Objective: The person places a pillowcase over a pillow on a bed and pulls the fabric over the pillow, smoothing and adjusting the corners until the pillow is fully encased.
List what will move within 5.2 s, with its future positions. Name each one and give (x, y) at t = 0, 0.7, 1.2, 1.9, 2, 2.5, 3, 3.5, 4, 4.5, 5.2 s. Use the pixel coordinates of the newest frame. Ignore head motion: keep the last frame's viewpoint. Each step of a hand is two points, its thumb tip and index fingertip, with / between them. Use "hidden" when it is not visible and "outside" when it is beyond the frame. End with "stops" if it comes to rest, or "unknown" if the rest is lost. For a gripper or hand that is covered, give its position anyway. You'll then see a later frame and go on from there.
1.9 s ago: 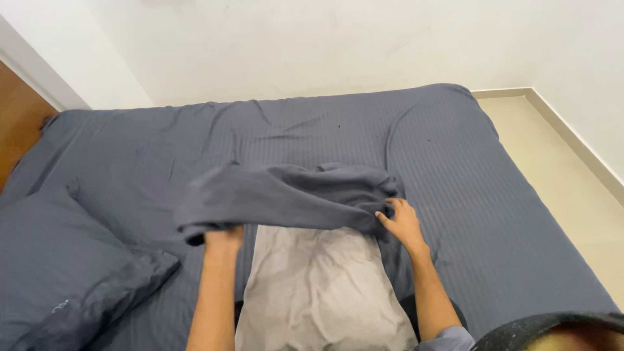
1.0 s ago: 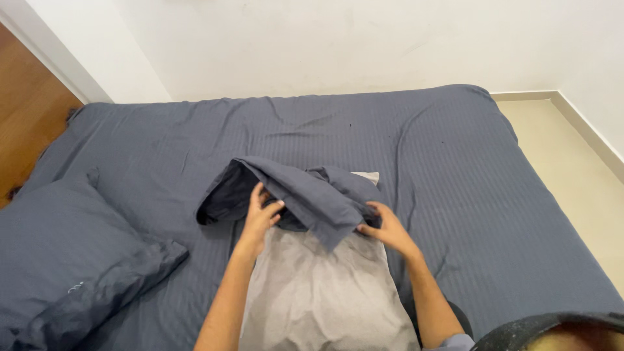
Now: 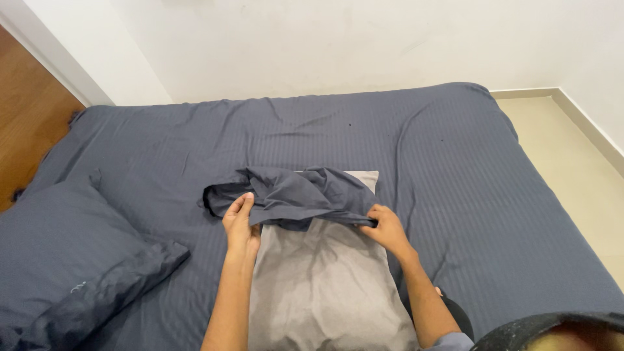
dark blue-gray pillowcase: (297, 197) (293, 197) (304, 213) (304, 211) (304, 211) (294, 212) (269, 229) (269, 237) (293, 100) (309, 180) (316, 239)
left hand: (251, 198)/(251, 196) (285, 213)/(287, 209) (255, 228)/(249, 222) (288, 231)/(290, 208) (277, 228)/(281, 202) (243, 238)/(237, 227) (198, 280)/(201, 263) (198, 258)/(202, 245) (234, 129)/(232, 116) (260, 236)/(253, 221) (255, 301)/(264, 284)
right hand: (359, 228)/(367, 223) (364, 220)/(367, 213) (397, 203)/(398, 193) (389, 206)/(389, 201) (388, 207)/(387, 200) (377, 214)/(377, 205) (347, 243)/(334, 229) (323, 261)/(324, 255) (420, 120)/(420, 112) (378, 226)/(379, 212) (407, 292)/(396, 276)

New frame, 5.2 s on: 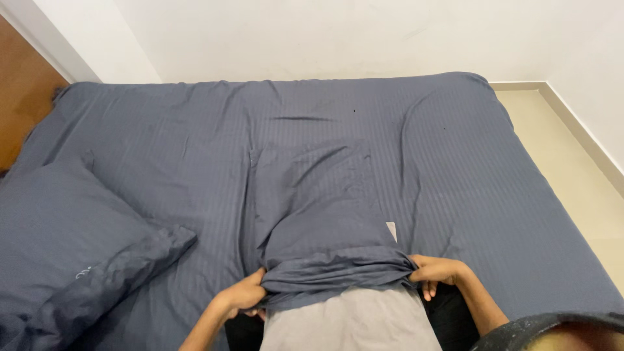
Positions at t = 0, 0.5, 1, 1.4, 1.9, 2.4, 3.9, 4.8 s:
dark blue-gray pillowcase: (324, 224) (341, 150) (317, 175) (319, 168) (312, 174) (312, 171) (314, 174) (322, 184)
light gray pillow: (346, 317) (346, 317) (346, 317) (346, 317) (333, 281) (330, 279) (334, 283) (352, 288)
left hand: (265, 285)/(272, 269) (269, 161)/(266, 147) (284, 210)/(271, 195) (276, 193)/(271, 189) (286, 200)/(276, 198) (286, 197)/(277, 195) (296, 216)/(293, 211) (367, 230)/(356, 212)
right hand: (413, 274)/(401, 259) (443, 168)/(444, 154) (390, 208)/(395, 199) (393, 199)/(398, 197) (311, 235)/(313, 224) (284, 238)/(301, 221) (335, 203)/(332, 190) (395, 219)/(389, 212)

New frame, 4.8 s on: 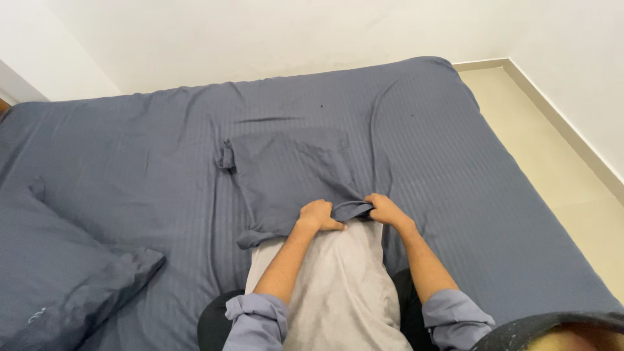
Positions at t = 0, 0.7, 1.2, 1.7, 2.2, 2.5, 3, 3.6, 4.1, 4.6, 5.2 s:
light gray pillow: (333, 285) (335, 283) (340, 283) (330, 274) (326, 279) (325, 282) (321, 272) (318, 265) (322, 265) stops
left hand: (341, 225)/(330, 207) (345, 206)/(338, 205) (353, 235)/(336, 217) (328, 199)/(328, 194) (327, 217)/(326, 218) (311, 225)/(311, 224) (247, 224)/(244, 218) (256, 225)/(252, 218) (254, 223)/(257, 210) (266, 229)/(257, 225) (252, 221)/(249, 214)
right hand: (370, 210)/(363, 203) (366, 192)/(368, 187) (375, 203)/(378, 201) (371, 192)/(370, 188) (363, 212)/(364, 201) (362, 217)/(360, 211) (355, 217)/(355, 210) (349, 203)/(350, 194) (345, 209)/(340, 198) (351, 210)/(353, 197) (359, 206)/(360, 199)

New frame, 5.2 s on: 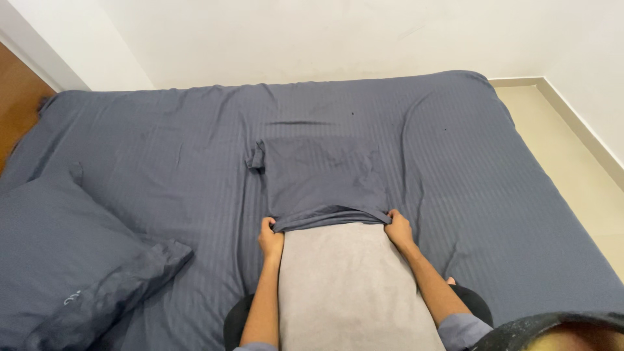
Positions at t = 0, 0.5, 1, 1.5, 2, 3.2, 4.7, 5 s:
dark blue-gray pillowcase: (323, 182) (325, 182) (329, 184) (332, 188) (330, 192) (325, 181) (335, 188) (336, 191)
light gray pillow: (347, 277) (346, 273) (349, 274) (353, 280) (350, 295) (343, 267) (355, 283) (355, 288)
left hand: (278, 225)/(275, 218) (282, 214)/(276, 203) (288, 220)/(284, 210) (287, 245)/(277, 235) (280, 240)/(282, 221) (278, 209)/(272, 198) (296, 244)/(295, 242) (272, 252)/(263, 244)
right hand: (387, 220)/(388, 213) (381, 208)/(380, 201) (379, 208)/(378, 201) (400, 226)/(403, 217) (391, 237)/(386, 222) (383, 197)/(379, 187) (407, 234)/(408, 223) (398, 230)/(394, 212)

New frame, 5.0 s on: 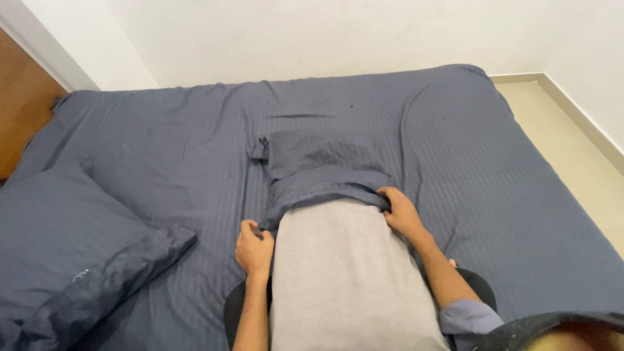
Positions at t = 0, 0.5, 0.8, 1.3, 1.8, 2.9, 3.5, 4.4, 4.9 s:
dark blue-gray pillowcase: (326, 174) (322, 179) (323, 174) (316, 174) (320, 187) (320, 187) (319, 186) (321, 191) (322, 198)
light gray pillow: (344, 265) (345, 264) (343, 261) (336, 262) (338, 266) (340, 265) (338, 265) (341, 269) (343, 279)
left hand: (265, 233)/(256, 226) (284, 234)/(289, 223) (279, 223)/(278, 214) (281, 227)/(285, 222) (292, 220)/(292, 223) (305, 220)/(304, 216) (297, 227)/(294, 222) (276, 218)/(270, 221) (273, 233)/(271, 243)
right hand: (385, 211)/(381, 193) (389, 216)/(382, 206) (391, 222)/(388, 214) (365, 211)/(355, 207) (359, 214)/(358, 220) (346, 210)/(346, 211) (347, 212)/(348, 214) (375, 202)/(380, 203) (396, 236)/(397, 238)

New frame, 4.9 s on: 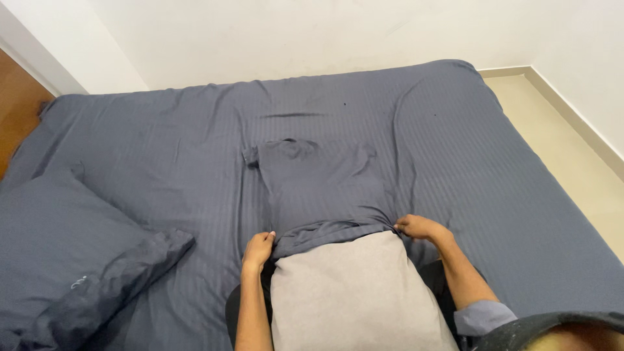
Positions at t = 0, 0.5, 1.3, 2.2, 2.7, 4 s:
left hand: (273, 231)/(272, 242) (297, 236)/(296, 232) (302, 236)/(300, 220) (288, 233)/(286, 232) (274, 222)/(270, 224) (295, 236)/(295, 237)
right hand: (396, 230)/(397, 233) (369, 217)/(370, 214) (366, 220)/(369, 216) (371, 221)/(372, 217) (382, 209)/(386, 207) (368, 223)/(370, 225)

